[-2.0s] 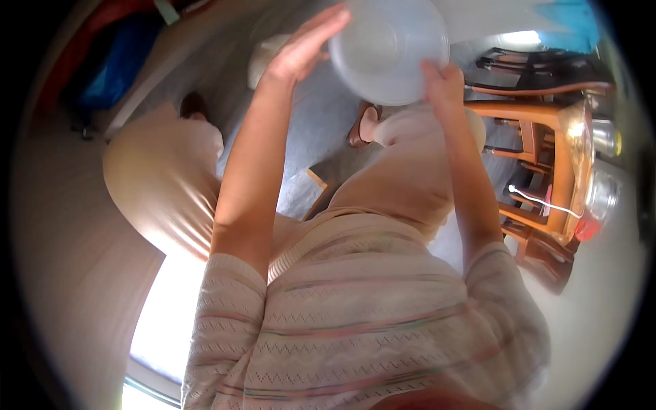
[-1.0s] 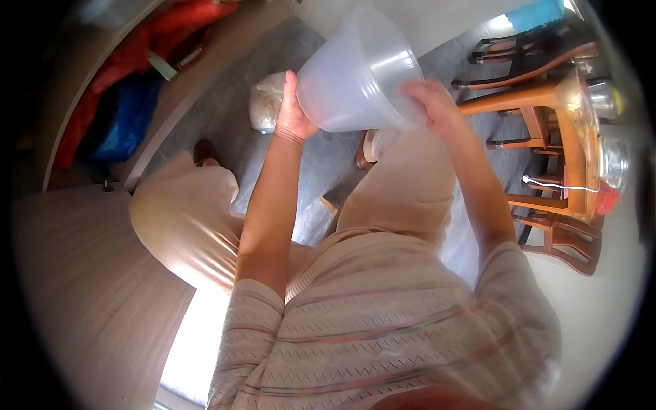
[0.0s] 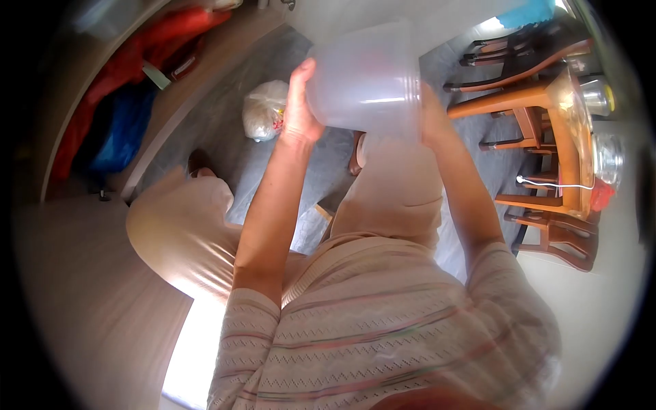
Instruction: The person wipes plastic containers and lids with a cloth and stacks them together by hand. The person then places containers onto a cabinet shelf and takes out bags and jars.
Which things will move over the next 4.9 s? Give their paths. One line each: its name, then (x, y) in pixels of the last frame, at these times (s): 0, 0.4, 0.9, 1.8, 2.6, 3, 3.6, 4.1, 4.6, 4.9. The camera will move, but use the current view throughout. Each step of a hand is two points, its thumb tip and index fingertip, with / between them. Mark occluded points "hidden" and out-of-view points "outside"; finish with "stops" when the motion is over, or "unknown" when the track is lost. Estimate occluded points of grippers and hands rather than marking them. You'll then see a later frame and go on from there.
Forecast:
translucent round plastic tub: (354, 82) (353, 84) (339, 78) (329, 88) (320, 154) (318, 159) (311, 161) stops
clear shallow plastic container: (394, 82) (394, 81) (380, 75) (377, 92) (333, 147) (321, 156) (328, 123) (321, 98) (323, 108) (329, 105)
clear round plastic lid: hidden hidden hidden hidden hidden (321, 155) (355, 111) (367, 105) (371, 105) (373, 101)
left hand: (307, 58)/(338, 56) (302, 52)/(335, 52) (288, 53)/(321, 51) (279, 65)/(310, 62) (288, 140)/(288, 146) (281, 139)/(287, 146) (307, 113)/(306, 107) (279, 89)/(289, 82) (286, 97)/(285, 81) (301, 93)/(296, 87)
right hand: (393, 84)/(377, 81) (364, 104)/(364, 85) (364, 98)/(360, 82) (400, 53)/(402, 46) (350, 131)/(349, 133) (343, 138)/(345, 139) (372, 109)/(367, 105) (381, 102)/(380, 102) (362, 91)/(354, 98) (364, 93)/(361, 95)

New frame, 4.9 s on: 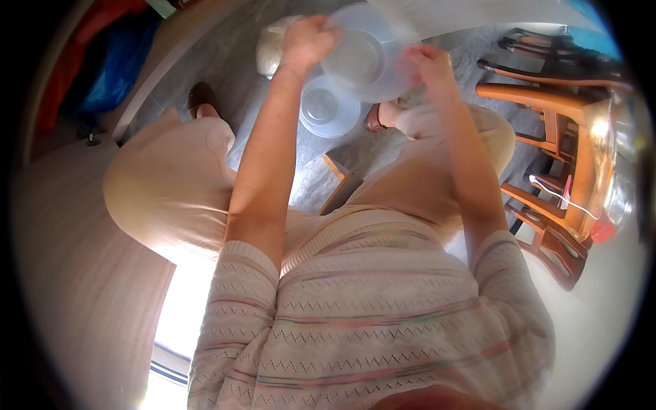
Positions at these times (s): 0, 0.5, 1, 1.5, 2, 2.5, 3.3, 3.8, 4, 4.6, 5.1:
translucent round plastic tub: (329, 107) (329, 107) (329, 107) (329, 107) (329, 107) (331, 108) (229, 15) (175, 33) (193, 5) (121, 34) (202, 15)
clear shallow plastic container: (366, 53) (362, 65) (361, 76) (338, 103) (330, 105) (332, 107) (233, 10) (183, 29) (203, 0) (126, 31) (200, 6)
clear round plastic lid: (418, 61) (391, 52) (389, 58) (340, 102) (331, 105) (332, 107) (233, 8) (183, 29) (163, 28) (126, 31) hidden
left hand: (336, 33)/(329, 26) (328, 33)/(317, 34) (340, 21)/(340, 23) (313, 90)/(313, 78) (304, 101)/(297, 85) (307, 108)/(304, 104) (175, 33)/(183, 33) (131, 46)/(142, 35) (118, 53)/(132, 37) (96, 69)/(102, 65) (162, 12)/(170, 16)
right hand: (410, 50)/(405, 51) (403, 58)/(404, 63) (389, 77)/(391, 83) (364, 104)/(367, 114) (352, 103)/(366, 106) (354, 101)/(360, 112) outside unknown

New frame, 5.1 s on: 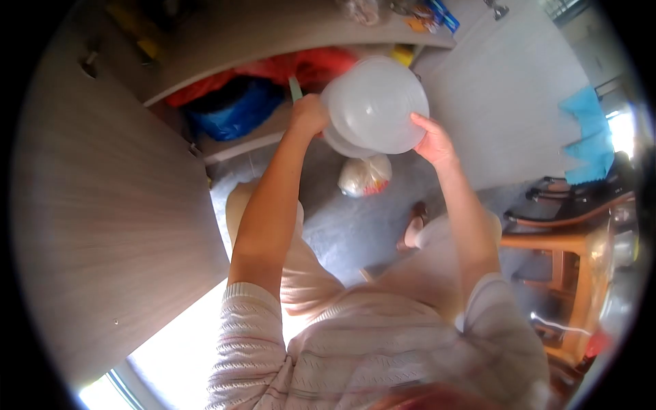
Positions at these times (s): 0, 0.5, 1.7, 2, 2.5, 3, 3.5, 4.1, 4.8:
translucent round plastic tub: (346, 133) (411, 189) (411, 222) hidden hidden hidden hidden hidden hidden
clear shallow plastic container: (344, 125) (416, 185) hidden hidden hidden hidden hidden hidden hidden
frosted plastic container with lid: (379, 106) (446, 190) (418, 210) (423, 202) stops
clear plastic bag with brown contents: (364, 10) (364, 10) (364, 10) (364, 10) (364, 10) (364, 10) outside (346, 40) (479, 174)
left hand: (322, 112)/(323, 117) (411, 188)/(407, 180) (407, 211)/(399, 201) (415, 210)/(402, 199) (418, 186)/(407, 169) (405, 128)/(400, 114) (371, 109)/(370, 95) (335, 53)/(346, 53) (430, 157)/(429, 172)
right hand: (416, 114)/(407, 110) (462, 202)/(452, 198) (427, 220)/(430, 215) (434, 206)/(442, 204) (466, 202)/(471, 192) (414, 75)/(413, 71) (355, 7)/(366, 8) (365, 69)/(364, 63) (481, 177)/(474, 167)

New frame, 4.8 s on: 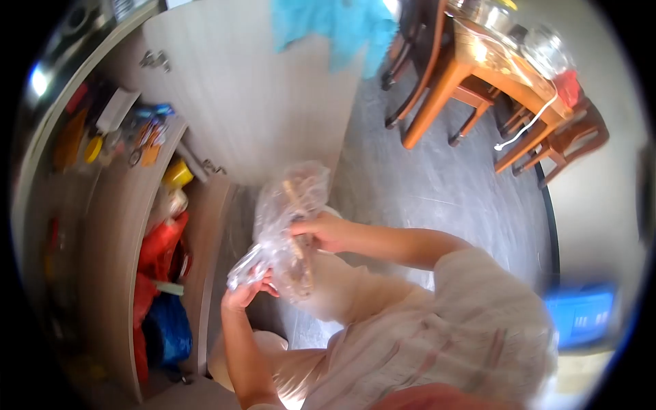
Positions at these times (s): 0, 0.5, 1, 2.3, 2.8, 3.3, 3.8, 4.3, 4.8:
clear plastic bag with brown contents: (287, 231) (454, 176) (462, 168) (463, 163) (513, 6) hidden hidden hidden hidden
left hand: (252, 261)/(271, 258) (296, 254)/(296, 254) (301, 268)/(300, 272) (300, 291)/(289, 288) (303, 295)/(295, 293) (293, 297)/(289, 297) (185, 235)/(186, 234) (115, 167)/(93, 177) (119, 162)/(97, 167)
right hand: (293, 225)/(283, 218) (458, 169)/(450, 171) (472, 159)/(461, 163) (469, 154)/(455, 158) outside (416, 185)/(413, 188) (249, 225)/(256, 234) (202, 288)/(208, 292) (202, 281)/(206, 286)

